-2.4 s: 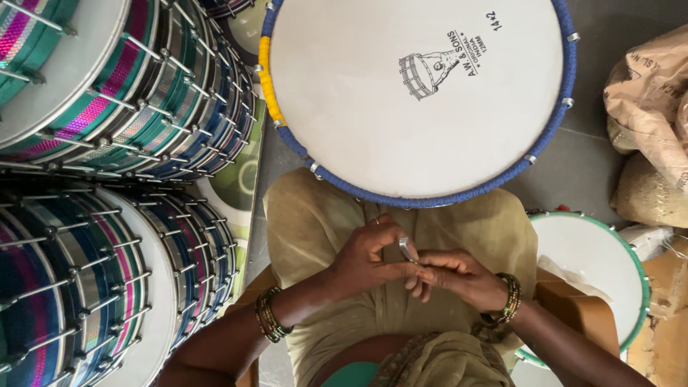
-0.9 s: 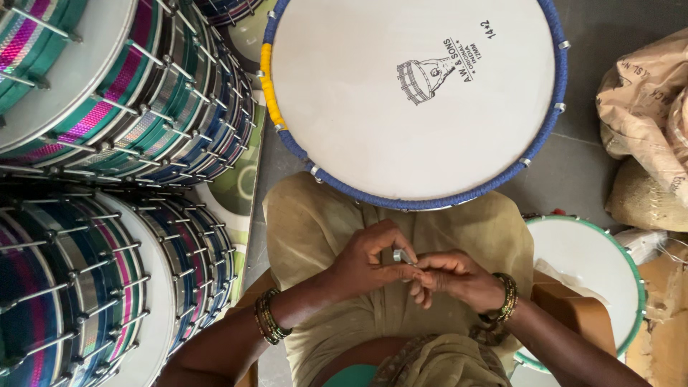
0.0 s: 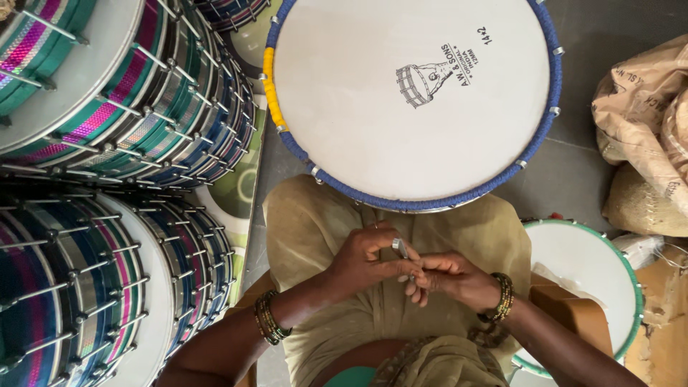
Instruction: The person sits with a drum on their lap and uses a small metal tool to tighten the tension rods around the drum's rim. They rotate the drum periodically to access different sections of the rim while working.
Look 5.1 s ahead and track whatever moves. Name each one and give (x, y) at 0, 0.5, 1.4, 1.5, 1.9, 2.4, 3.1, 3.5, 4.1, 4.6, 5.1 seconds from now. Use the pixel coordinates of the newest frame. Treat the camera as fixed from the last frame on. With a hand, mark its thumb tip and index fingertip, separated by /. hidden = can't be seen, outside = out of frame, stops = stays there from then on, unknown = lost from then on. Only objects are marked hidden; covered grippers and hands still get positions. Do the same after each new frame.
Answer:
small metal hook rod: (401, 249) (403, 248) (402, 249) (410, 248) (402, 245) (405, 247) (409, 254) (401, 247) (419, 246) (422, 240) (472, 218)
left hand: (412, 270)/(413, 258) (414, 268)/(412, 254) (414, 268)/(410, 255) (415, 267)/(419, 252) (410, 264)/(407, 251) (414, 268)/(417, 254) (416, 274)/(411, 261) (411, 267)/(405, 256) (418, 267)/(399, 251) (426, 269)/(409, 252) (435, 264)/(431, 242)
right hand: (418, 279)/(405, 278) (423, 272)/(408, 269) (418, 276)/(410, 273) (423, 273)/(411, 248) (422, 271)/(408, 269) (422, 277)/(407, 263) (415, 283)/(418, 273) (411, 283)/(416, 276) (425, 253)/(422, 248) (425, 249)/(420, 241) (480, 215)/(478, 216)

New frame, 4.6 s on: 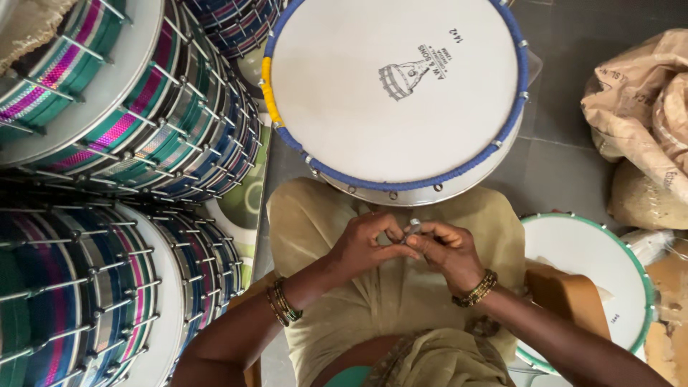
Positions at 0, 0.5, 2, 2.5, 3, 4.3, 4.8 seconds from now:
blue-rimmed drum: (394, 65) (394, 65) (394, 65) (394, 65) (389, 76) (382, 80) (379, 80)
small metal hook rod: (411, 229) (455, 204) (453, 191) (447, 196) (444, 184) (435, 191) (433, 190)
left hand: (413, 253)/(397, 238) (418, 245)/(414, 225) (392, 247)/(400, 233) (393, 248)/(401, 235) (436, 202)/(452, 174) (443, 192)/(441, 176) (442, 186)/(434, 179)
right hand: (415, 239)/(411, 233) (462, 200)/(460, 202) (451, 195)/(452, 189) (449, 199)/(448, 193) (446, 202)/(444, 193) (431, 217)/(425, 207) (424, 216)/(415, 211)

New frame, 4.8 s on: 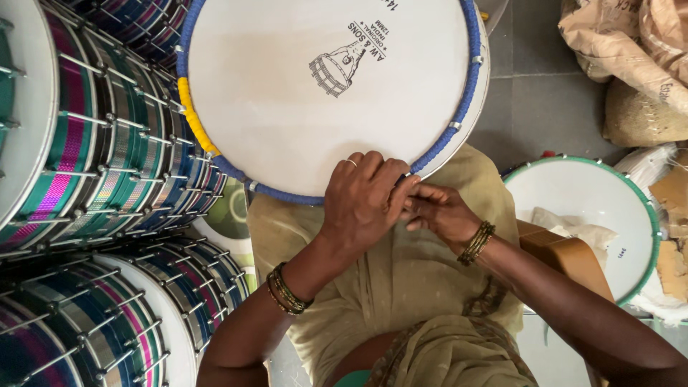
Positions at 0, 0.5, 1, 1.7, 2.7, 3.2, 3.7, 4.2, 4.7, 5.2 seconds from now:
left hand: (413, 178)/(402, 173) (417, 177)/(409, 170) (423, 176)/(413, 169) stops
right hand: (410, 200)/(399, 196) (427, 184)/(422, 184) (420, 185)/(408, 176) (417, 181)/(403, 178) (424, 177)/(414, 184) (416, 177)/(407, 200) (418, 175)/(409, 204) (424, 178)/(415, 205) (424, 181)/(422, 200) (405, 192)/(412, 174)

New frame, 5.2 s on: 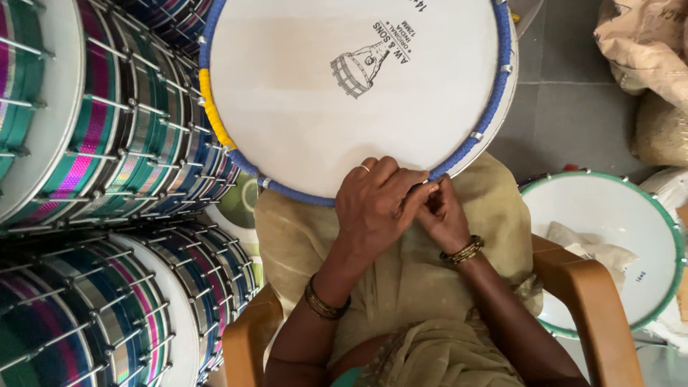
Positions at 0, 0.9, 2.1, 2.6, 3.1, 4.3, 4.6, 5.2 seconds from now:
right hand: (411, 200)/(421, 182) (428, 192)/(451, 178) (435, 192)/(424, 197) (434, 179)/(429, 204) (442, 178)/(430, 205) (444, 182)/(423, 204) (433, 182)/(419, 205) (438, 183)/(436, 207)

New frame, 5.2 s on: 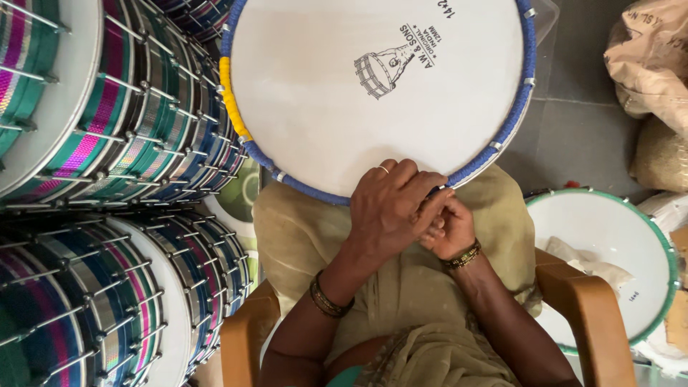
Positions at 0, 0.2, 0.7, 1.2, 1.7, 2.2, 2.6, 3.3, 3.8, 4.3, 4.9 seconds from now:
small metal hook rod: (443, 187) (443, 187) (443, 188) (442, 191) (441, 191) (442, 189) (441, 188) (440, 188) (438, 190) (457, 180) (457, 180)
left hand: (446, 193)/(439, 179) (446, 194)/(437, 180) (448, 197)/(437, 184) (447, 198)/(438, 188) (444, 199)/(437, 186) (447, 198)/(436, 186) (446, 197)/(437, 184) (445, 198)/(435, 184) (440, 199)/(432, 189) (450, 206)/(434, 183) (329, 213)/(344, 170)
right hand: (446, 192)/(443, 216) (442, 186)/(434, 213) (437, 192)/(428, 207) (430, 199)/(432, 198) (434, 195)/(424, 192) (439, 191)/(424, 205) (440, 187)/(430, 208) (444, 188)/(433, 210) (436, 189)/(432, 212) (424, 203)/(419, 205) (418, 201)/(414, 209)

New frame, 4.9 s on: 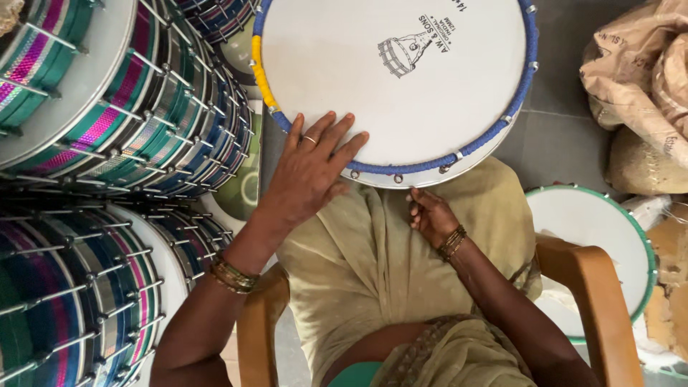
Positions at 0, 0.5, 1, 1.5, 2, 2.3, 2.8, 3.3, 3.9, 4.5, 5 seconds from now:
blue-rimmed drum: (394, 48) (376, 54) (383, 59) (402, 58) (384, 50) (403, 46) (404, 59) (401, 59) (395, 54) (392, 60) (380, 65)
left hand: (346, 183)/(364, 136) (340, 161)/(358, 136) (419, 192)/(445, 177) (481, 178)/(478, 145) (448, 180)/(454, 165) (452, 172)/(456, 165) (441, 174)/(444, 171) (438, 177)/(442, 174) (438, 175)/(441, 173) (438, 173)/(438, 171) (428, 181)/(434, 173)
right hand: (415, 190)/(412, 198) (435, 199)/(431, 206) (472, 189)/(463, 194) (501, 174)/(498, 181) (594, 183)/(589, 186) (628, 198)/(621, 202) (547, 261)/(545, 261) (525, 258)/(531, 257) (520, 267)/(536, 253) (524, 266)/(529, 263) (531, 263)/(536, 263)

